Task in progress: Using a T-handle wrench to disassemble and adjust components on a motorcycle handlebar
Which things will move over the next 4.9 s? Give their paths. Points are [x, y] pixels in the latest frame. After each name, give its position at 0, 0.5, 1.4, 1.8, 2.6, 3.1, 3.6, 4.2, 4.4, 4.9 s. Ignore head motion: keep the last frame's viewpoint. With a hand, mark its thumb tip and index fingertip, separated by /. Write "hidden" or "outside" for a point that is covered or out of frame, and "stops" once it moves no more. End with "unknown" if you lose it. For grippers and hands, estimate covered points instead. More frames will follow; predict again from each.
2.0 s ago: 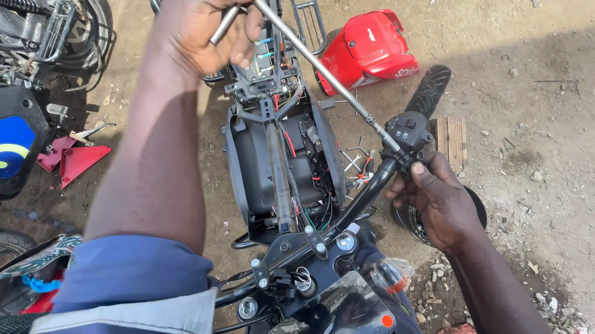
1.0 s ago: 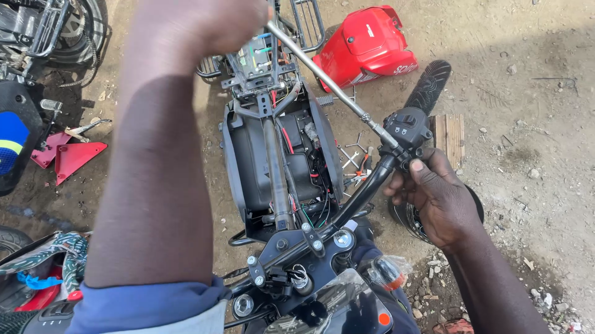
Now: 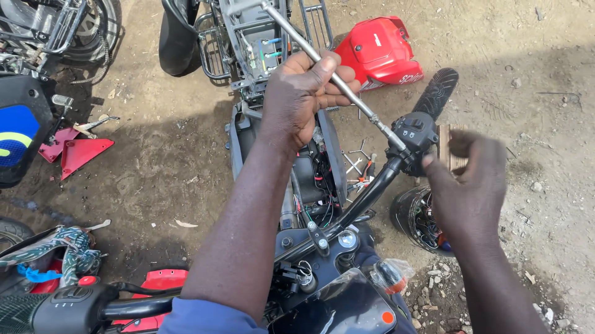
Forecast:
metal T-handle socket wrench: [324, 67] [308, 62] [320, 69] [326, 65] [327, 69] [328, 71] [330, 74] [313, 73] stops
left hand: [332, 58]/[335, 58] [332, 77]/[334, 58] [357, 67]/[338, 74] [362, 79]/[352, 69] [355, 96]/[357, 78] [357, 95]/[360, 78] [357, 96]/[357, 88] [347, 103]/[345, 93] [352, 99]/[346, 95] [354, 110]/[360, 94]
right hand: [430, 156]/[438, 137] [359, 119]/[367, 112] [420, 153]/[393, 133] [418, 153]/[392, 133] [416, 155]/[390, 133] [415, 156]/[395, 131] [417, 156]/[395, 132] stops

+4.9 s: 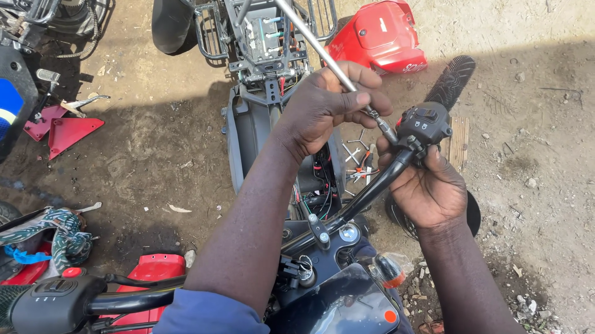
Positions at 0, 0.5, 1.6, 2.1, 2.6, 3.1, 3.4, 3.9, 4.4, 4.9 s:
metal T-handle socket wrench: [327, 59] [354, 65] [334, 60] [342, 62] [340, 63] [335, 64] [322, 64] [325, 64] [344, 65] [349, 67]
left hand: [370, 100]/[375, 82] [371, 92]/[382, 72] [357, 71]/[357, 64] [362, 75]/[357, 70] [361, 81]/[362, 70] [359, 87]/[366, 69] [372, 80]/[353, 80] [361, 69]/[346, 71] [374, 64]/[359, 69] [374, 78]/[370, 72]

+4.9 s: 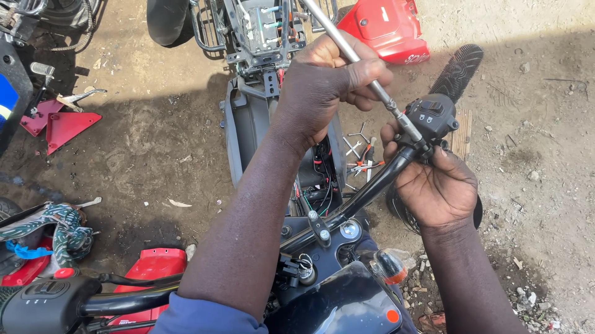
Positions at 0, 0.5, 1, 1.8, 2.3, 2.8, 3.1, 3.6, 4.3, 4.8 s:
metal T-handle socket wrench: [351, 56] [359, 57] [360, 58] [449, 104] [431, 91] [418, 86] [364, 52] outside outside outside
black mirror mount bracket: [428, 155] [428, 155] [429, 152] [429, 153] [430, 153] [428, 155] [433, 168] [457, 229] [180, 303] [131, 316]
black half clamp with bolts: [416, 144] [415, 144] [410, 138] hidden hidden hidden hidden [114, 313] outside outside
left hand: [379, 68]/[374, 61] [384, 75]/[385, 71] [396, 76]/[374, 81] [411, 145]/[408, 143] [401, 140]/[402, 138] [397, 126]/[397, 124] [373, 97]/[357, 107] [122, 321]/outside outside outside
right hand: [436, 153]/[405, 122] [435, 154]/[405, 121] [437, 155]/[404, 121] [434, 155]/[418, 130] [434, 155]/[418, 130] [431, 157]/[420, 136] [454, 163]/[437, 157] [467, 251]/[455, 195] [184, 314]/[198, 306] [130, 327]/[153, 300]

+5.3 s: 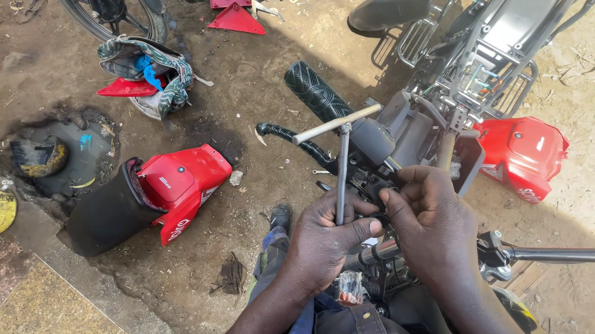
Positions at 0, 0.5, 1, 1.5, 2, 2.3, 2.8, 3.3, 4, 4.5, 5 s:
metal T-handle socket wrench: [342, 181] [338, 176] [413, 226] [502, 314] [398, 300] [357, 194] [358, 180] [361, 165] stops
black mirror mount bracket: [383, 192] [397, 191] hidden hidden hidden hidden hidden hidden hidden hidden hidden
black half clamp with bolts: [378, 219] [389, 220] [413, 221] [439, 222] [430, 212] [430, 213] [434, 218] [448, 208] [425, 147] [410, 141] [411, 150]
left hand: [379, 226]/[371, 213] [381, 223]/[373, 214] [419, 229]/[421, 222] [455, 253]/[438, 256] [385, 235]/[368, 199] [379, 203]/[370, 174] [380, 194]/[377, 183] [380, 191]/[374, 180] stops
right hand: [385, 196]/[402, 180] [394, 238]/[394, 214] [420, 208]/[405, 196] [438, 205]/[424, 193] [437, 201]/[426, 191] [436, 201]/[421, 190] [443, 205]/[427, 197] [459, 201]/[432, 186] [427, 148]/[427, 139] [400, 146]/[408, 134] [404, 158]/[410, 138]

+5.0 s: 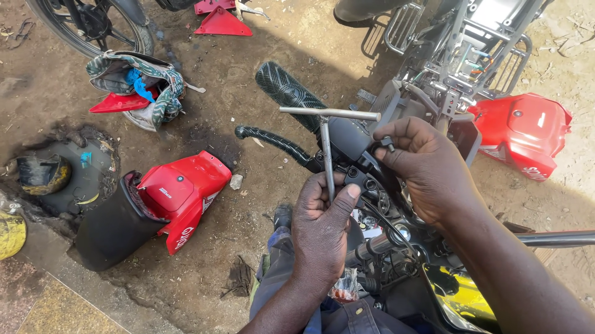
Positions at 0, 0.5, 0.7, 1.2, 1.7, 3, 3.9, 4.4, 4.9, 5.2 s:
black half clamp with bolts: [381, 146] [381, 141] [378, 144] [371, 154] [369, 156] [369, 155] [367, 157] stops
right hand: [374, 154]/[380, 134] [369, 144]/[383, 134] [383, 152]/[383, 139] [375, 157]/[379, 142] [383, 151]/[379, 138] [384, 147]/[383, 140] [383, 150]/[380, 144] [374, 144]/[383, 148] [374, 142]/[386, 149] [376, 142]/[382, 148]

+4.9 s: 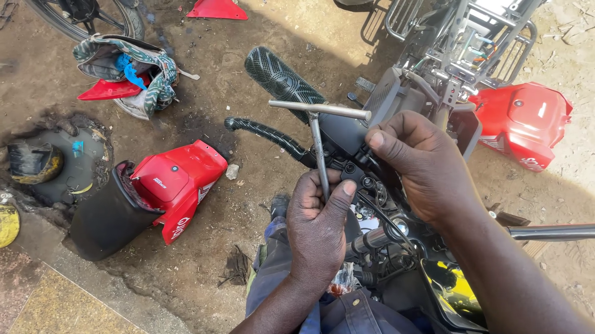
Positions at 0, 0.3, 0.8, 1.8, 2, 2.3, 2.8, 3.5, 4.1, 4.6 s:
metal T-handle socket wrench: [320, 158] [319, 157] [324, 160] [324, 157] [327, 159] [324, 161] [332, 161] [332, 160] [331, 160] [322, 160]
right hand: [374, 134]/[387, 142] [376, 134]/[382, 140] [383, 135]/[384, 133] [376, 141]/[365, 133] [376, 140]/[360, 129] [372, 136]/[361, 135] [373, 138]/[364, 137] [372, 135]/[364, 125] [372, 136]/[361, 129] [376, 135]/[372, 136]

